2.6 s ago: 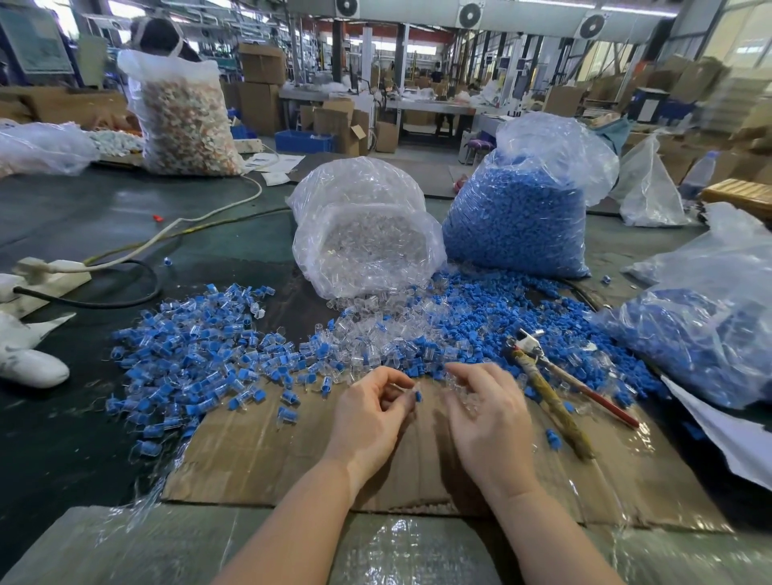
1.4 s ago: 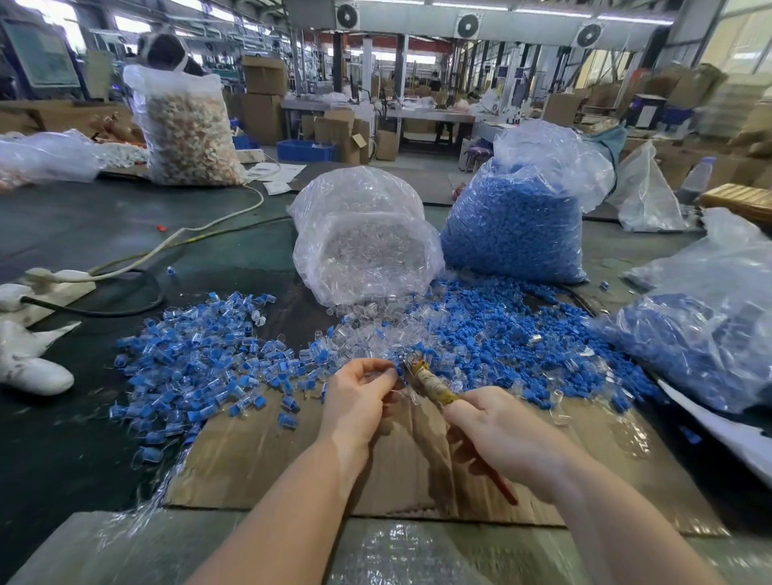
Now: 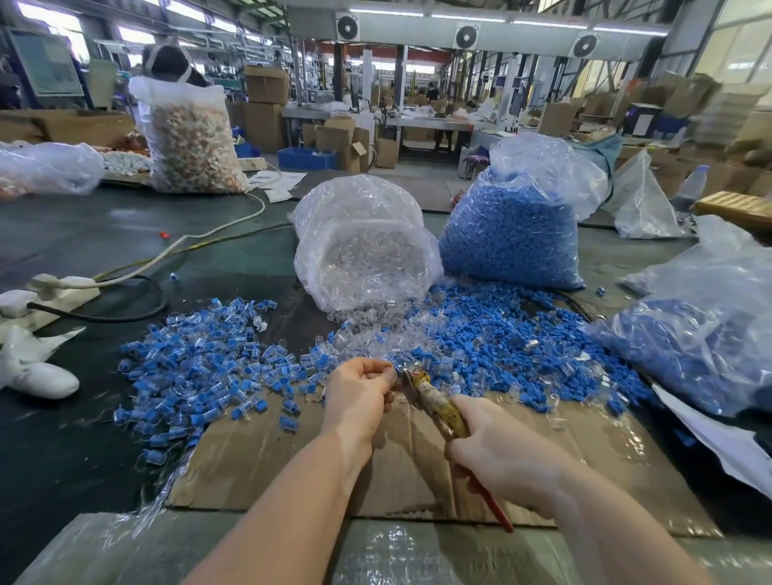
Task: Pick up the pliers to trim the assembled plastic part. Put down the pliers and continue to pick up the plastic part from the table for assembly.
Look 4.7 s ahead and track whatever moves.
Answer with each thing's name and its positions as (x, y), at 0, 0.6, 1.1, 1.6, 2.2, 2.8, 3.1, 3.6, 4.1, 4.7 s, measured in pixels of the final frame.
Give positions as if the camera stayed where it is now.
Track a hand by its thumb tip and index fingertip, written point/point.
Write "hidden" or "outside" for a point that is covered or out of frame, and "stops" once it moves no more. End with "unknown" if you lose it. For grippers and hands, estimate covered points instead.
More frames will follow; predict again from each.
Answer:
pliers with red and taped yellow handles: (449, 428) (555, 399) (560, 400) (568, 402) stops
left hand: (389, 370)/(393, 365) (256, 354)/(267, 349) (372, 377)/(377, 365) (412, 392)/(415, 366) (414, 394)/(415, 382) (416, 404)/(418, 389) (411, 402)/(416, 374) (405, 401)/(415, 392) stops
right hand: (445, 433)/(441, 435) (523, 399)/(553, 385) (529, 393)/(554, 362) (537, 412)/(533, 406) (531, 380)/(513, 370) (497, 369)/(489, 370) (485, 355)/(481, 347) (429, 399)/(424, 392) (507, 369)/(496, 354) (497, 352)/(484, 349)

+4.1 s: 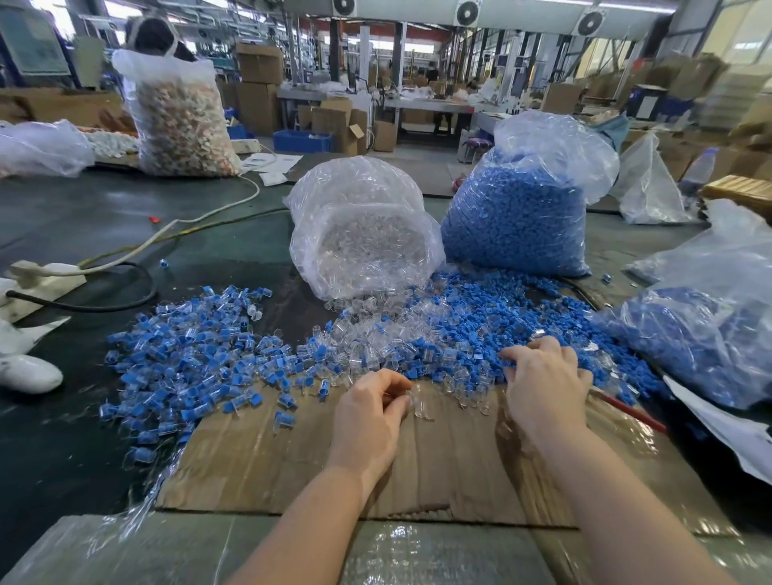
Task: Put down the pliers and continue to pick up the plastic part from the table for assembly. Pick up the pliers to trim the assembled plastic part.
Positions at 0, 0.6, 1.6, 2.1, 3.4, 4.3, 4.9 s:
pliers with red and taped yellow handles: (586, 398) (586, 398) (586, 398) (586, 398) (573, 397) (468, 414) (457, 424)
small blue and clear plastic part: hidden hidden (420, 396) (421, 399) (420, 401) (406, 370) (399, 371)
left hand: (411, 396)/(419, 387) (412, 394)/(419, 384) (411, 392)/(419, 390) (417, 399)/(427, 393) (417, 399)/(422, 393) (402, 368)/(403, 364) (393, 369)/(394, 364)
right hand: (513, 360)/(502, 345) (503, 343)/(489, 339) (429, 404)/(433, 411) (426, 406)/(435, 415) (531, 376)/(565, 360) (455, 403)/(467, 433) (466, 452)/(456, 445)

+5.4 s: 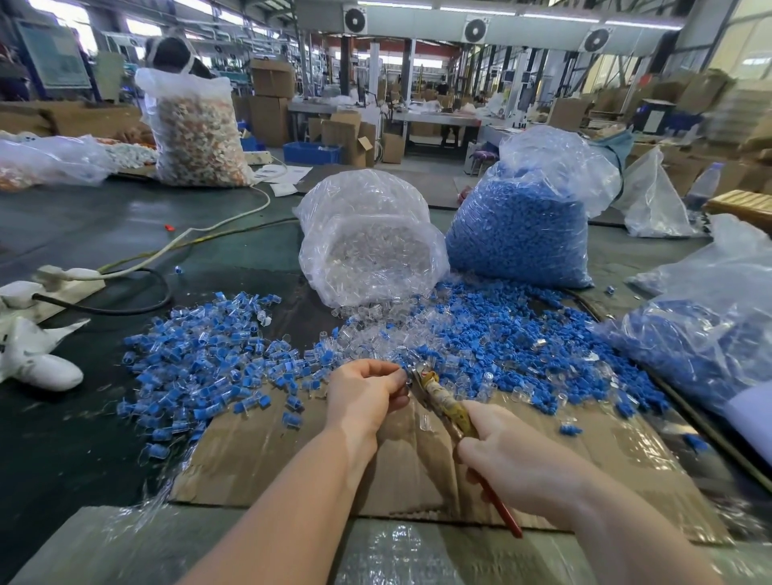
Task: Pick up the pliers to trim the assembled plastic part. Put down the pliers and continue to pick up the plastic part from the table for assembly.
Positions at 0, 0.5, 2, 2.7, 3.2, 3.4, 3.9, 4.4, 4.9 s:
pliers with red and taped yellow handles: (458, 428) (503, 406) (578, 414) stops
left hand: (400, 377)/(401, 371) (334, 349)/(341, 344) (425, 407)/(429, 396) (423, 406)/(429, 391) (416, 400)/(427, 396) (415, 401)/(425, 400) (426, 414)/(436, 411) (416, 404)/(433, 394) (422, 405)/(433, 400)
right hand: (457, 431)/(456, 442) (482, 419)/(482, 404) (514, 376)/(505, 372) (497, 355)/(497, 363) (442, 406)/(436, 401) (438, 412)/(434, 407) (434, 419)/(435, 418) (427, 416)/(422, 395) (425, 416)/(420, 396)

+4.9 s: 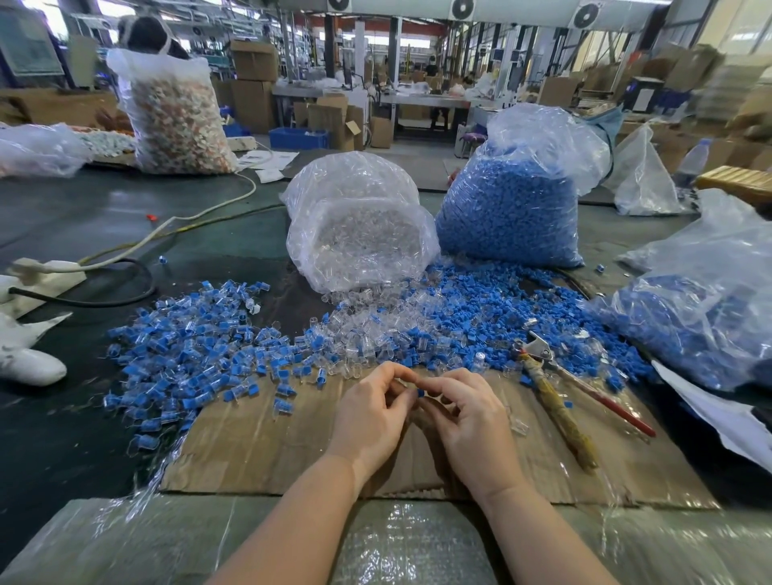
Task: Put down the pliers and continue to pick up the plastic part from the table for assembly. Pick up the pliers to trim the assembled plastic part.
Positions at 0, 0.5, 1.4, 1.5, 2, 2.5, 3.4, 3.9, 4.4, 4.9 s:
pliers with red and taped yellow handles: (567, 391) (567, 391) (473, 379) (458, 394) (444, 396) (440, 402) (447, 402) (533, 384) (567, 396) (570, 398)
small blue and clear plastic part: (420, 392) (414, 388) (398, 349) (395, 348) (389, 345) (390, 348) (392, 351) hidden hidden hidden
left hand: (414, 387)/(424, 381) (411, 385)/(416, 381) (390, 350)/(392, 345) (388, 349)/(390, 344) (380, 345)/(384, 341) (381, 347)/(385, 341) (383, 349)/(387, 343) (290, 332)/(296, 328) (383, 368)/(370, 356) (422, 386)/(414, 366)
right hand: (417, 398)/(411, 378) (481, 371)/(491, 352) (458, 367)/(478, 401) (444, 377)/(459, 409) (444, 423)/(443, 414) (447, 428)/(440, 415) (444, 437)/(419, 401) (513, 394)/(539, 349) (535, 393)/(577, 370) (510, 368)/(528, 341)

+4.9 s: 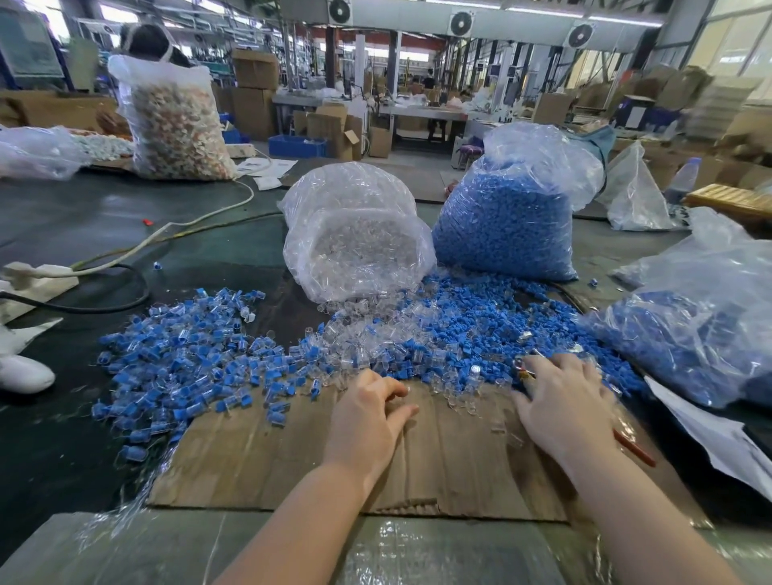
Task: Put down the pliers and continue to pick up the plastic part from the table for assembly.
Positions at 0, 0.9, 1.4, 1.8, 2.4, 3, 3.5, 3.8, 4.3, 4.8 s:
left hand: (417, 399)/(410, 379) (403, 398)/(410, 384) (408, 404)/(413, 395) (411, 405)/(414, 397) (402, 398)/(409, 398) (400, 394)/(405, 395) (403, 397)/(408, 396) (401, 392)/(410, 390) (403, 398)/(410, 395) (406, 401)/(411, 393)
right hand: (505, 382)/(523, 355) (451, 375)/(457, 374) (420, 422)/(420, 421) (412, 408)/(424, 418) (419, 399)/(423, 404) (412, 401)/(416, 404) (409, 406)/(418, 412) (401, 411)/(401, 385) (396, 413)/(401, 392) (399, 414)/(404, 394)

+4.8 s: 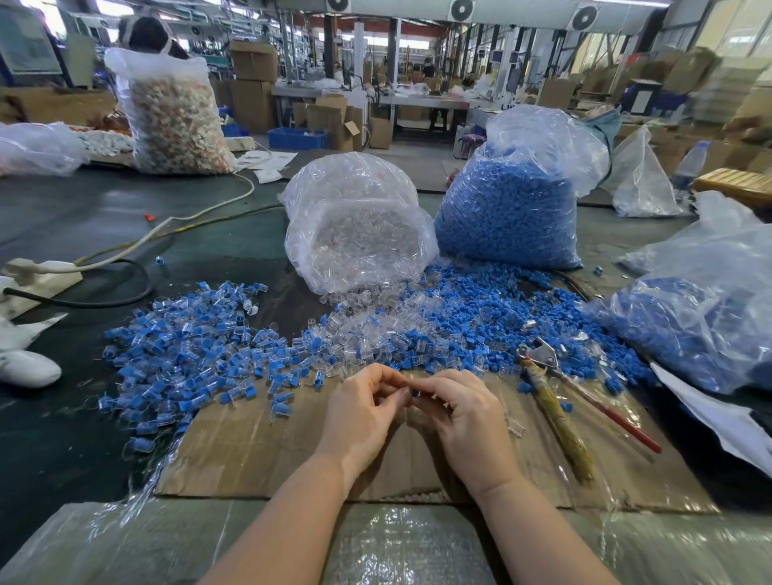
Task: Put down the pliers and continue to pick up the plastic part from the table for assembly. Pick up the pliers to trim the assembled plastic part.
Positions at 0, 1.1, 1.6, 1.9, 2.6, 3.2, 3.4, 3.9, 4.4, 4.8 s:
pliers with red and taped yellow handles: (569, 402) (567, 400) (476, 389) (450, 406) (448, 407) (528, 384) (565, 400) (565, 399) (565, 406) (565, 406)
small blue and clear plastic part: (413, 392) (408, 385) (401, 356) (397, 356) (397, 359) hidden hidden hidden hidden hidden
left hand: (409, 390)/(415, 383) (406, 384)/(406, 380) (398, 358)/(400, 357) (392, 357)/(394, 357) (390, 355)/(392, 354) (301, 336)/(306, 332) (279, 346)/(280, 338) (390, 367)/(390, 343) (397, 374)/(396, 349) (386, 371)/(388, 347)
right hand: (402, 403)/(407, 383) (540, 393)/(575, 372) (463, 375)/(467, 401) (437, 421)/(437, 421) (452, 413)/(440, 414) (499, 394)/(523, 376) (530, 402)/(570, 375) (526, 398)/(566, 369) (576, 362)/(550, 339) (574, 356)/(552, 351)

